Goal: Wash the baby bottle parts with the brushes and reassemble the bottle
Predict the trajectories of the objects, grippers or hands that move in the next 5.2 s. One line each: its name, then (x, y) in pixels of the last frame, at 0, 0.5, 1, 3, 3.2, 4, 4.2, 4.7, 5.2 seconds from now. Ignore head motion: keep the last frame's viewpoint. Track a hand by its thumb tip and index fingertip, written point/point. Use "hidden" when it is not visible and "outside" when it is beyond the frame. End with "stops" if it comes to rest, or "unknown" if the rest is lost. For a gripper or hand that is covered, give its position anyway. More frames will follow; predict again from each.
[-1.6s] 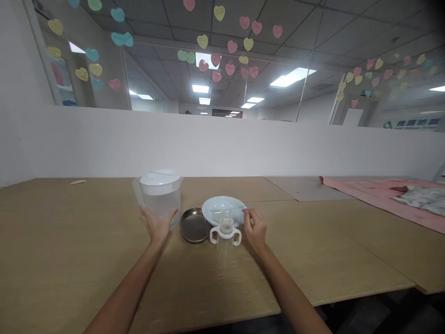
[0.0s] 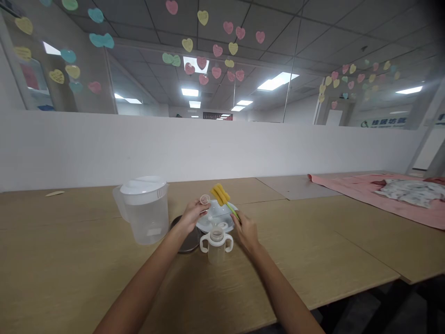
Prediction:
yellow sponge brush with green handle: (224, 198) (222, 199) (218, 201) (220, 203) (219, 202) (219, 203) (219, 203) (226, 199) (219, 207)
clear silicone nipple: (205, 199) (205, 196) (204, 189) (176, 227) (176, 227) (176, 227) (176, 227) hidden hidden
clear straw with white weight: hidden hidden hidden hidden hidden hidden hidden (206, 189) (179, 231)
left hand: (213, 205)/(210, 202) (208, 197)/(208, 198) (205, 192)/(207, 190) (218, 223)/(215, 222) (218, 221)/(216, 220) (217, 225)/(217, 220) (218, 223)/(218, 219) (205, 196)/(206, 192) (208, 198)/(211, 185)
right hand: (233, 216)/(232, 214) (237, 215)/(236, 221) (235, 217)/(235, 223) (238, 214)/(237, 223) (239, 212)/(237, 222) (239, 214)/(238, 224) (239, 213)/(238, 223) (242, 213)/(238, 223) (235, 215)/(236, 228)

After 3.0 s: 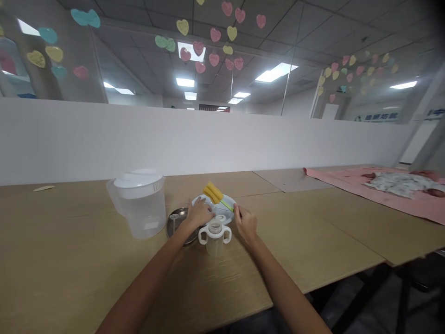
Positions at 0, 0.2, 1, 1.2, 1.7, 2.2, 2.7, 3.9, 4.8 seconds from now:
clear straw with white weight: hidden hidden hidden hidden (204, 182) (177, 224) (173, 228) hidden hidden
left hand: (216, 216)/(212, 215) (216, 214)/(214, 212) (215, 218)/(215, 213) (216, 216)/(215, 212) (203, 189)/(203, 186) (205, 191)/(209, 178) (211, 198)/(207, 176) unknown

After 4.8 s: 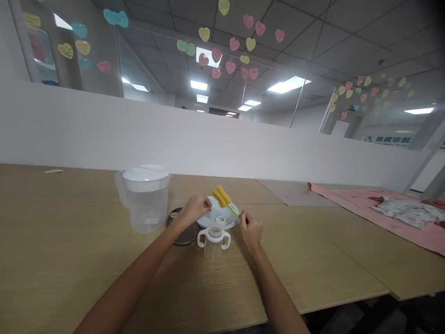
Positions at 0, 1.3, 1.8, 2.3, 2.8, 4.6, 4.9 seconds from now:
yellow sponge brush with green handle: (225, 199) (223, 214) (227, 210) (229, 202) (222, 204) (234, 196) (245, 188)
clear baby bottle with white handles: (213, 243) (213, 243) (213, 243) (213, 243) (213, 243) (230, 250) (235, 227)
clear bottle cap: (210, 206) (184, 225) (186, 216) (186, 216) (186, 216) (186, 216) hidden
white screw collar ring: (220, 221) (220, 221) (219, 212) (219, 202) (219, 190) (184, 232) (184, 232)
left hand: (211, 210)/(211, 209) (187, 217)/(188, 219) (225, 222)/(225, 224) (218, 225)/(218, 218) (215, 187)/(213, 182) (231, 262)/(235, 243) (234, 232)/(235, 211)
right hand: (244, 212)/(241, 222) (239, 214)/(246, 223) (242, 213)/(246, 219) (245, 209)/(247, 218) (246, 211)/(245, 221) (256, 210)/(251, 217) (261, 207)/(254, 215)

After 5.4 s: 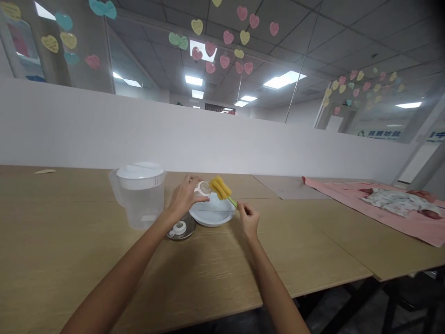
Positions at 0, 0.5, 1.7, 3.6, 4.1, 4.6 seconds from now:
yellow sponge brush with green handle: (223, 190) (215, 207) (233, 197) (228, 223) stops
clear baby bottle with white handles: (200, 192) (200, 202) (214, 205) (215, 239) stops
clear silicone nipple: hidden hidden hidden hidden (190, 186) (207, 196)
left hand: (210, 198)/(204, 184) (203, 208)/(208, 197) (222, 201)/(216, 181) unknown
right hand: (240, 203)/(237, 212) (237, 210)/(238, 219) (243, 211)/(241, 213) (226, 199)/(227, 205) (222, 202)/(220, 201) (235, 196)/(229, 202)

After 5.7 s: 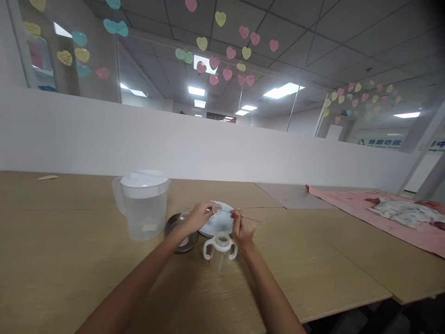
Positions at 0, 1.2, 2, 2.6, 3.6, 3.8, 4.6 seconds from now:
thin wire brush: (238, 215) (237, 217) (239, 214) (235, 213) (244, 214) (251, 217) (265, 223)
clear silicone nipple: (217, 209) (222, 207) (225, 208) (225, 212) (225, 204) (227, 204) (221, 197)
left hand: (220, 209)/(221, 214) (222, 208)/(226, 212) (226, 210)/(227, 218) (225, 211)/(228, 216) (220, 207)/(222, 207) (221, 207)/(223, 206) (216, 202)/(219, 205)
right hand: (236, 215)/(229, 214) (228, 212)/(220, 211) (249, 217)/(236, 216) (244, 212)/(238, 219) (252, 200)/(251, 216) (261, 200)/(260, 215) (274, 211)/(270, 221)

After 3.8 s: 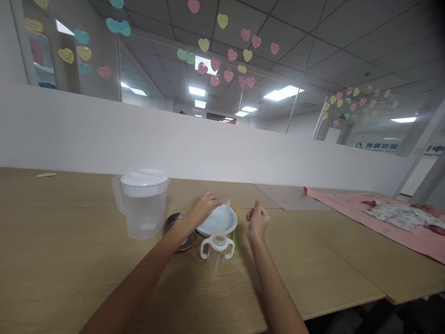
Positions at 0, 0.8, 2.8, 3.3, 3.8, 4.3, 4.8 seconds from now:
thin wire brush: (250, 215) (265, 223) (212, 221) stops
clear silicone nipple: (226, 203) (220, 197) hidden hidden hidden hidden (242, 214)
white screw collar ring: (182, 239) (182, 239) (182, 239) (187, 227) (230, 215) (243, 221) (242, 218)
right hand: (259, 200)/(258, 215) (272, 212)/(268, 221) (237, 214)/(236, 222) (240, 211)/(239, 215) (225, 222)/(231, 207) (238, 227)/(238, 215) (235, 212)/(243, 206)

